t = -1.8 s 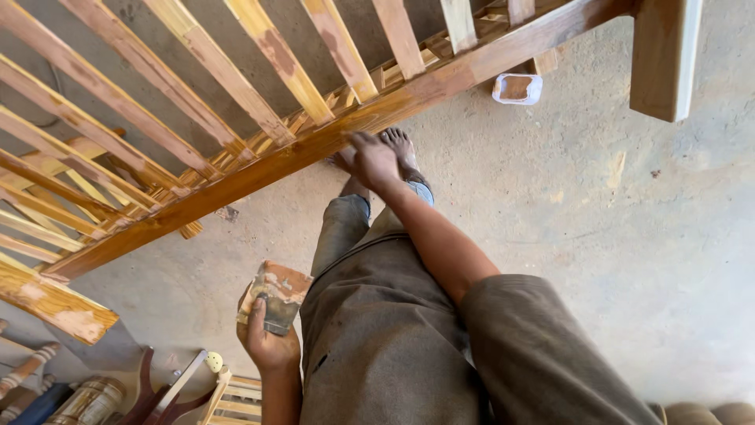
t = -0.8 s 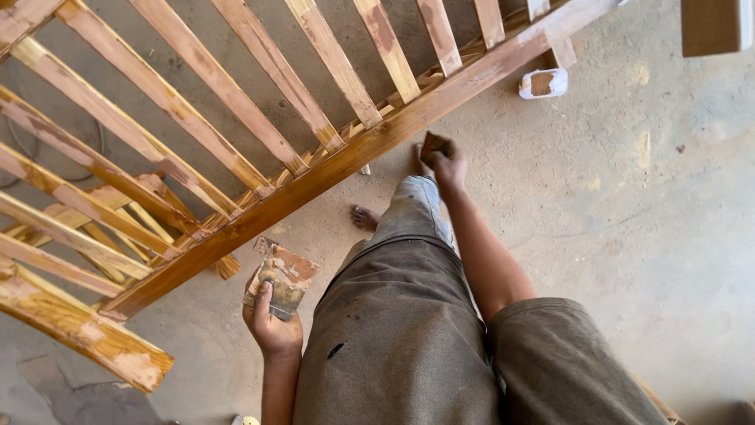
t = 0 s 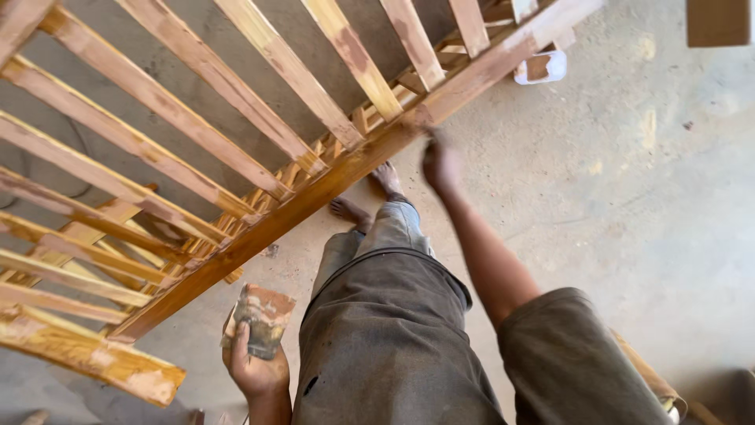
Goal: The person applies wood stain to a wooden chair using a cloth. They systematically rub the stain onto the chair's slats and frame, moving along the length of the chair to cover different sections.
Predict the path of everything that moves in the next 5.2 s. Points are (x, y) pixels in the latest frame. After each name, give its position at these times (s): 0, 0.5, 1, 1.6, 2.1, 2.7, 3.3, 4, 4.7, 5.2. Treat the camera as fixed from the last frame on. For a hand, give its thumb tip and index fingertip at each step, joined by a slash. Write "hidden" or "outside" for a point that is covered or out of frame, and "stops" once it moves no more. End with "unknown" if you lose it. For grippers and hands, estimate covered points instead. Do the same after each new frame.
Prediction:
putty-smeared square metal plate: (262, 319) (245, 317) (239, 333) (209, 345) (204, 346) (225, 328) (191, 333) (176, 365) (169, 369) (169, 359)
small thin putty scraper: (423, 128) (351, 177) (396, 137) (423, 124) (343, 203) (193, 351) (203, 336) (358, 173) (360, 164) (390, 174)
left hand: (242, 327)/(241, 301) (224, 325)/(224, 299) (217, 343)/(215, 319) (188, 355)/(189, 333) (186, 354)/(184, 327) (206, 331)/(217, 311) (168, 342)/(185, 318) (151, 373)/(162, 357) (140, 378)/(152, 362) (140, 368)/(153, 351)
right hand: (432, 143)/(422, 121) (356, 185)/(350, 166) (401, 157)/(393, 135) (432, 137)/(420, 117) (299, 236)/(292, 229) (219, 350)/(184, 350) (235, 334)/(211, 339) (364, 190)/(361, 167) (369, 183)/(358, 163) (392, 188)/(386, 167)

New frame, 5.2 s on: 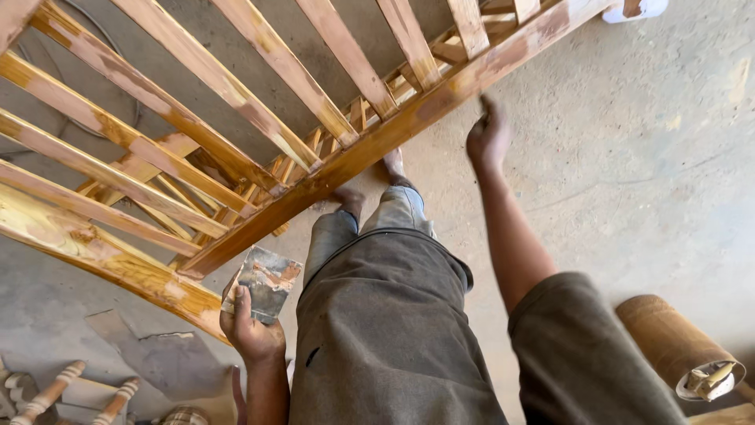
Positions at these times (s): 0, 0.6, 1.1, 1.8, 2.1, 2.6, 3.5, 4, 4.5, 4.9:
putty-smeared square metal plate: (265, 283) (263, 291) (265, 278) (232, 333) (203, 344) (201, 359) (199, 344) (196, 360) (201, 360) (205, 349)
small thin putty scraper: (484, 105) (489, 80) (383, 165) (369, 154) (325, 205) (329, 178) (285, 229) (347, 160) (373, 148) (289, 221)
left hand: (239, 289)/(249, 274) (239, 297)/(245, 281) (237, 285)/(243, 268) (206, 344)/(213, 323) (179, 352)/(186, 336) (178, 364)/(189, 345) (175, 350)/(185, 332) (173, 365)/(183, 350) (180, 365)/(190, 344) (184, 357)/(190, 339)
right hand: (484, 121)/(479, 97) (497, 95)/(490, 74) (395, 175)/(390, 157) (368, 176)/(363, 152) (333, 217)/(326, 205) (333, 197)/(327, 170) (293, 230)/(291, 215) (347, 173)/(338, 154) (381, 158)/(372, 139) (304, 227)/(290, 215)

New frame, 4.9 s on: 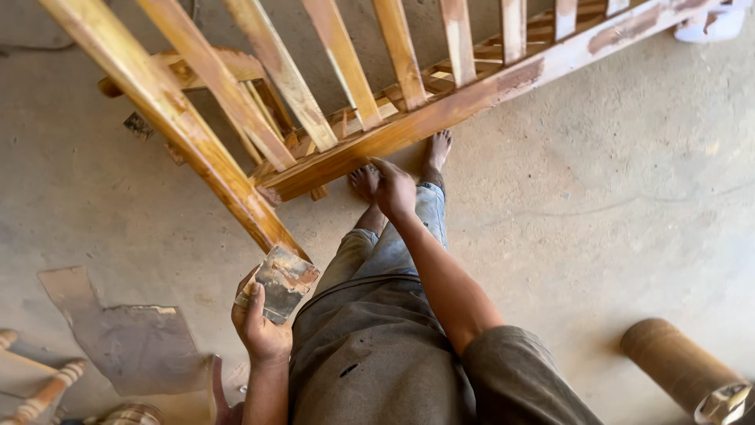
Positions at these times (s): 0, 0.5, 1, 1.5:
putty-smeared square metal plate: (282, 283) (280, 308) (285, 297) (263, 321)
small thin putty scraper: (375, 163) (412, 130) (434, 133) (326, 177)
left hand: (257, 288)/(263, 269) (255, 314)/(263, 296) (260, 301)/(269, 284) (238, 328)/(245, 308)
right hand: (390, 173)/(379, 156) (414, 147)/(414, 123) (428, 144)/(427, 124) (341, 193)/(334, 168)

